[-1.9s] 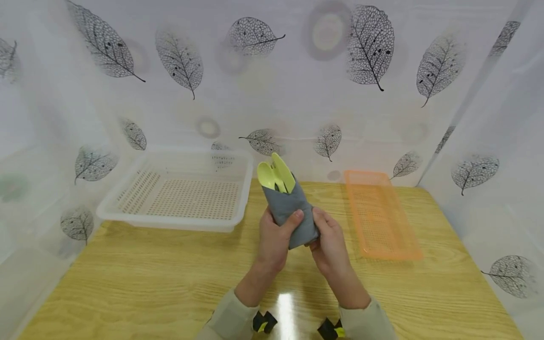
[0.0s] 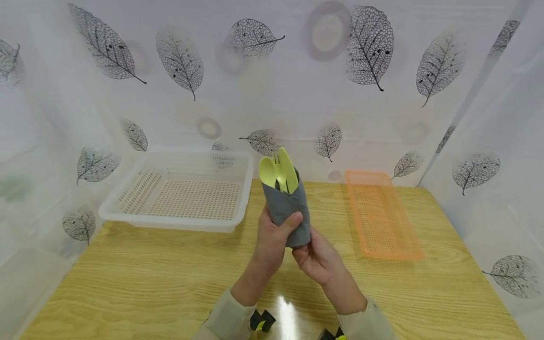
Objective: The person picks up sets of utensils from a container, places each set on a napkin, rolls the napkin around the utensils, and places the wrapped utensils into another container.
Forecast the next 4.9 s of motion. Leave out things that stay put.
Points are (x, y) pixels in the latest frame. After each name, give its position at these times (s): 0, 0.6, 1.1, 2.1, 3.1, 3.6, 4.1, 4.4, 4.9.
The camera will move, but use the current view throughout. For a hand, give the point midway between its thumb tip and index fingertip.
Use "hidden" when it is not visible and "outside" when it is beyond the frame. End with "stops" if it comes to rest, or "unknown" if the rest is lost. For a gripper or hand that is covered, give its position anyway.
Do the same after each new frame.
yellow utensils wrapped in gray napkin: (286, 198) (270, 191) (273, 192) (283, 191) (278, 192) (257, 186) (225, 168) (227, 178) (230, 192)
left hand: (294, 203) (279, 194) (282, 195) (287, 202) (281, 206) (260, 200) (226, 179) (223, 185) (224, 202)
right hand: (298, 223) (289, 225) (288, 229) (288, 226) (284, 226) (283, 229) (284, 235) stops

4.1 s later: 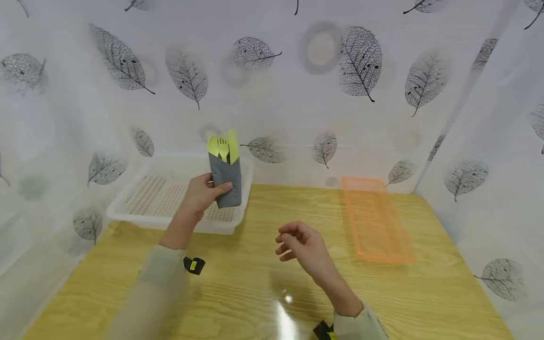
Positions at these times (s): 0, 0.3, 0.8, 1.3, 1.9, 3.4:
yellow utensils wrapped in gray napkin: (226, 172) (227, 181) (230, 196) (229, 201) stops
left hand: (227, 182) (223, 188) (224, 205) (225, 210) (222, 209) (224, 213)
right hand: (279, 234) (280, 236) (281, 236) (278, 240) (274, 245) (274, 246)

